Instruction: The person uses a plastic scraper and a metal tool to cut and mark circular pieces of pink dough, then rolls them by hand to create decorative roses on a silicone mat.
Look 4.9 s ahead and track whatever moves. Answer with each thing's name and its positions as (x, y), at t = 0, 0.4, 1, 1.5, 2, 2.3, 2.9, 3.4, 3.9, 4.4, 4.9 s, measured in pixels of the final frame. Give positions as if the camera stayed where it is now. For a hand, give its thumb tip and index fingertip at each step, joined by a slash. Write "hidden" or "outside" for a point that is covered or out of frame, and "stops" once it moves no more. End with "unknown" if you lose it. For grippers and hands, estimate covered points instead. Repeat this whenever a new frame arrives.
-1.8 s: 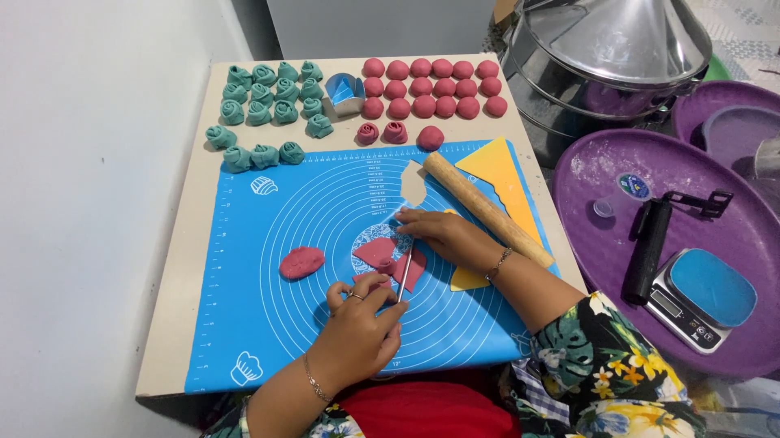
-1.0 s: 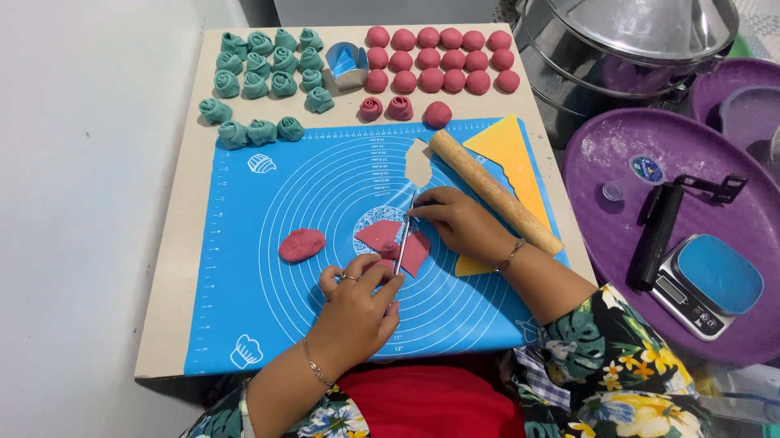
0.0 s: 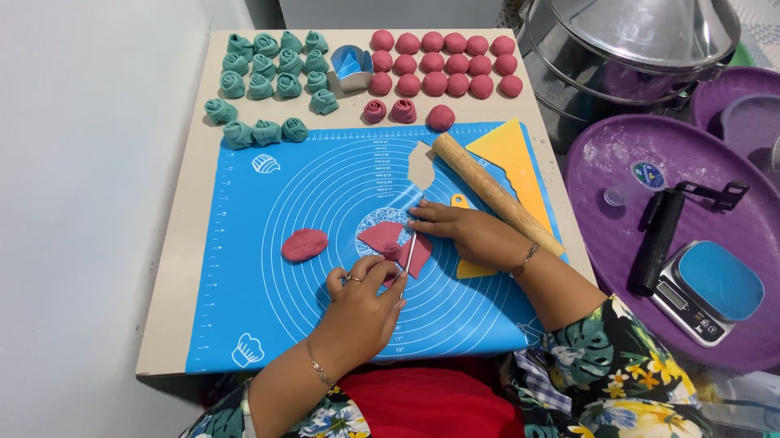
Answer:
thin metal rod: (411, 252) (417, 254) (418, 254) (426, 254) (422, 254) (416, 262) (425, 257) (427, 260) (421, 255) (424, 263) (428, 261)
left hand: (398, 303)/(406, 280) (400, 309)/(413, 284) (403, 304)/(411, 275) (406, 305)/(417, 279) (403, 303)/(411, 277) (395, 300)/(411, 276) (409, 308)/(419, 281) (410, 307)/(423, 282) (402, 303)/(416, 277) stops
right hand: (465, 235)/(408, 225) (466, 228)/(424, 228) (462, 230)/(424, 228) (487, 233)/(435, 233) (479, 236)/(428, 229) (468, 240)/(414, 232) (479, 238)/(426, 236) (494, 236)/(435, 240) (479, 238)/(427, 233) (495, 235)/(436, 241) (493, 239)/(435, 237)

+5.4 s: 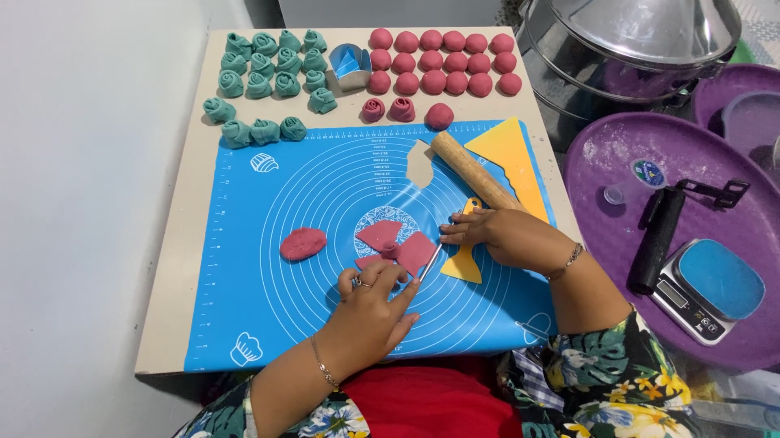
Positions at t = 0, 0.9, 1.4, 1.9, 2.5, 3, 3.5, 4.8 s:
thin metal rod: (430, 262) (413, 252) (414, 260) (407, 253) stops
left hand: (413, 318)/(418, 287) (390, 299)/(407, 276) (386, 304)/(409, 285) (380, 291)/(397, 271) (380, 286)/(391, 273) (378, 288)/(391, 274) (382, 288)/(393, 272) (372, 291)/(394, 271)
right hand: (494, 240)/(441, 242) (465, 236)/(422, 228) (477, 239)/(425, 240) (460, 240)/(404, 228) (450, 234)/(400, 229) (461, 232)/(426, 230) (461, 235)/(405, 225) (473, 242)/(415, 227)

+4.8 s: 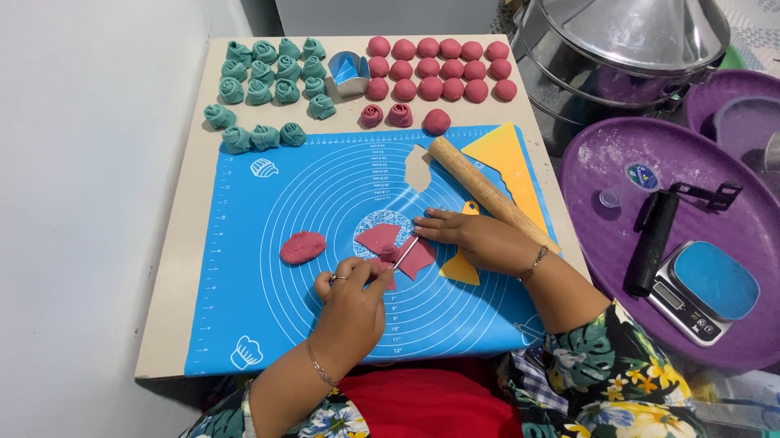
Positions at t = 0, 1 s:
thin metal rod: (406, 253) (418, 263)
left hand: (371, 293)/(393, 273) (389, 305)/(410, 287)
right hand: (471, 244)/(414, 229) (488, 242)/(435, 245)

